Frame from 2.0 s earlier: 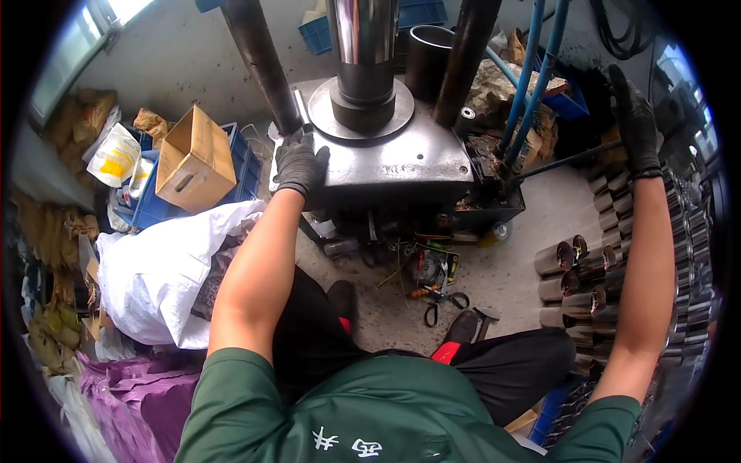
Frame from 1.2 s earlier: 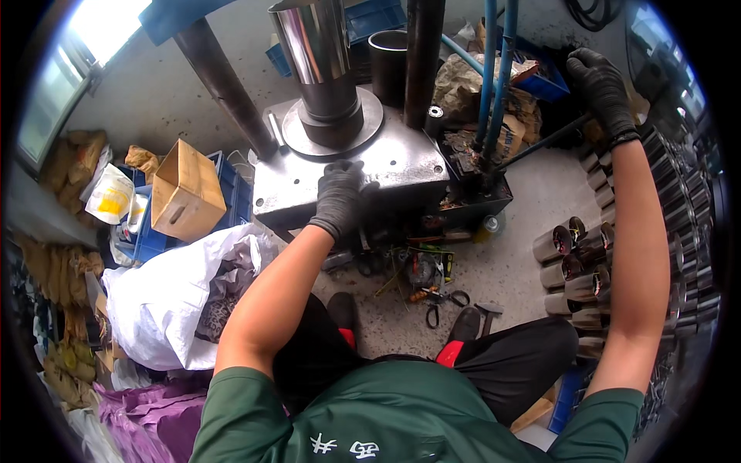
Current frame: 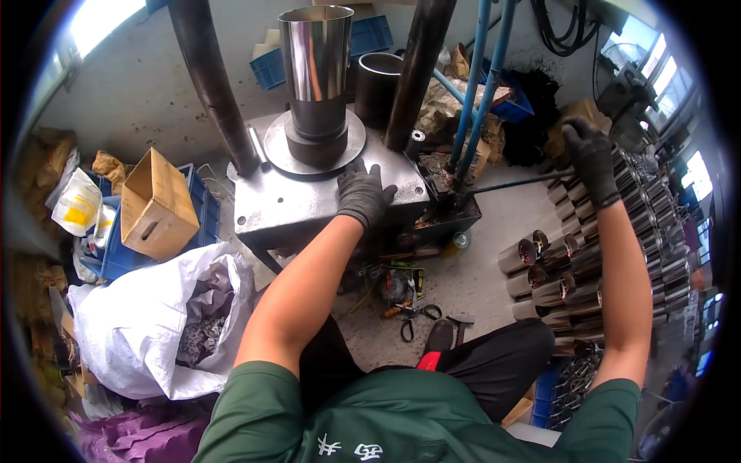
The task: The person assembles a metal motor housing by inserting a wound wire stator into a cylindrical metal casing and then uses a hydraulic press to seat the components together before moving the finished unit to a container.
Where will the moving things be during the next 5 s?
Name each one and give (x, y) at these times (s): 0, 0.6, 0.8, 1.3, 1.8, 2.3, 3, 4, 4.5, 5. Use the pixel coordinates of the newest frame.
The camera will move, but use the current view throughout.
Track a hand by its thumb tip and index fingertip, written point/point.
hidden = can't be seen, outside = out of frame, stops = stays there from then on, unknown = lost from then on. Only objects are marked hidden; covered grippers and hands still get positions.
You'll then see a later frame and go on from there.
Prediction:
shiny steel motor casing: (316, 56) (316, 56) (309, 54) (337, 62) (398, 222) (390, 223) (411, 225) (406, 223) (412, 232) (414, 240)
dull metal press mandrel cylinder: (317, 116) (317, 116) (317, 116) (305, 118) (383, 168) (379, 176) (406, 175) (406, 174) (416, 180) (414, 186)
press lever with ball knob: (524, 181) (510, 227) stops
left hand: (392, 193)/(374, 169) (399, 191)/(385, 168) (413, 201)/(410, 180) (341, 136)/(352, 127) (351, 151)/(343, 147) (377, 144)/(370, 146) (379, 149)/(377, 145) (388, 131)/(373, 135) (397, 139)/(386, 136) (398, 141)/(389, 139)
right hand: (565, 133)/(563, 126) (466, 137)/(468, 113) (305, 28)/(320, 13) (336, 94)/(345, 90) (425, 248)/(410, 230) (431, 233)/(425, 234) (436, 265)/(420, 259) (416, 262)/(412, 262) (424, 273)/(419, 270) (415, 285)/(414, 283)

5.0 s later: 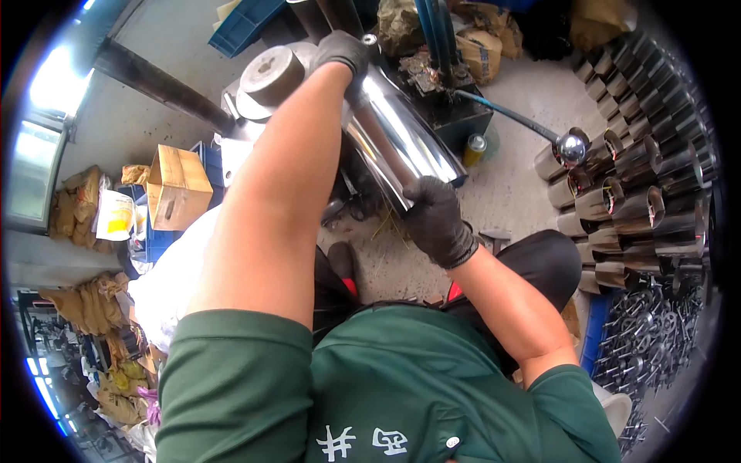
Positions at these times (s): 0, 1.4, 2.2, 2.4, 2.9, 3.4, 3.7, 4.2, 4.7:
shiny steel motor casing: (406, 148) (372, 146) (467, 204) (529, 182) (585, 161) hidden hidden hidden hidden
dull metal press mandrel cylinder: (368, 89) (331, 94) (301, 107) (302, 108) (299, 121) (314, 124) (330, 116) (322, 111) (305, 28)
left hand: (361, 51)/(355, 52) (334, 58)/(323, 71) (278, 65)/(281, 58) (269, 71)/(271, 72) (277, 71)/(276, 64) (273, 98)/(271, 90) (271, 93)/(281, 99) (280, 98)/(314, 106) (298, 57)/(332, 39)
right hand: (398, 198)/(394, 195) (413, 141)/(378, 130) (463, 202)/(456, 196) (527, 169)/(516, 165) (579, 160)/(586, 163) (578, 145)/(584, 144) (466, 177)/(458, 165) (342, 88)/(325, 107) (297, 54)/(299, 46)

